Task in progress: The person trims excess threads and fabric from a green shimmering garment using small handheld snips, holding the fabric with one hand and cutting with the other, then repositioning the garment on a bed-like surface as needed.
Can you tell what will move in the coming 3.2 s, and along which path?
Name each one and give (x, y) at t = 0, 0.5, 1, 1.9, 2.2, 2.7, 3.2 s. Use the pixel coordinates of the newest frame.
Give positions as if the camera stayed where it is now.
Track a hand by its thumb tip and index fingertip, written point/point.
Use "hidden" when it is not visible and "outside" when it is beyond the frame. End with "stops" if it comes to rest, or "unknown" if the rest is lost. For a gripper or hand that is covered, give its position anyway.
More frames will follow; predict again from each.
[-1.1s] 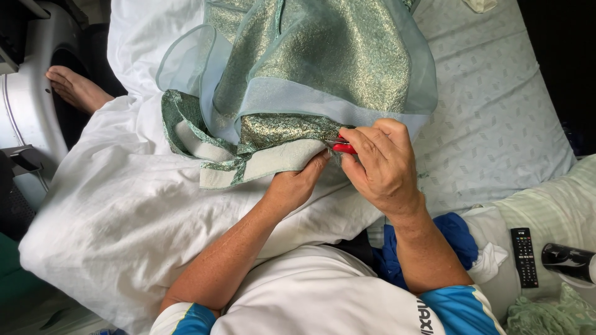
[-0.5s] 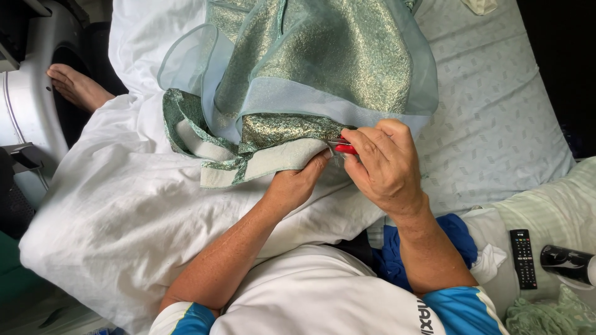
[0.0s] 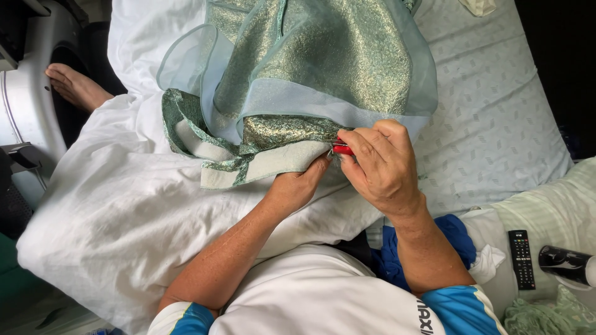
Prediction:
green shimmering garment: (303, 85) (304, 85) (303, 85) (301, 82) (307, 84) (311, 77) (337, 69)
red thread snips: (342, 147) (340, 148) (340, 148) (373, 162) (350, 163) (468, 149) (451, 162)
small green thread scrap: hidden hidden hidden hidden (331, 149) (436, 148) (429, 166)
left hand: (326, 159)/(334, 151) (327, 162)/(334, 152) (328, 163)/(333, 156) (317, 153)/(319, 155) (305, 145)/(317, 148) (283, 107)/(309, 108) (276, 107)/(288, 111)
right hand: (348, 151)/(343, 130) (347, 150)/(343, 131) (347, 149)/(342, 130) (349, 152)/(355, 137) (335, 150)/(338, 143) (442, 145)/(442, 144) (437, 162)/(449, 163)

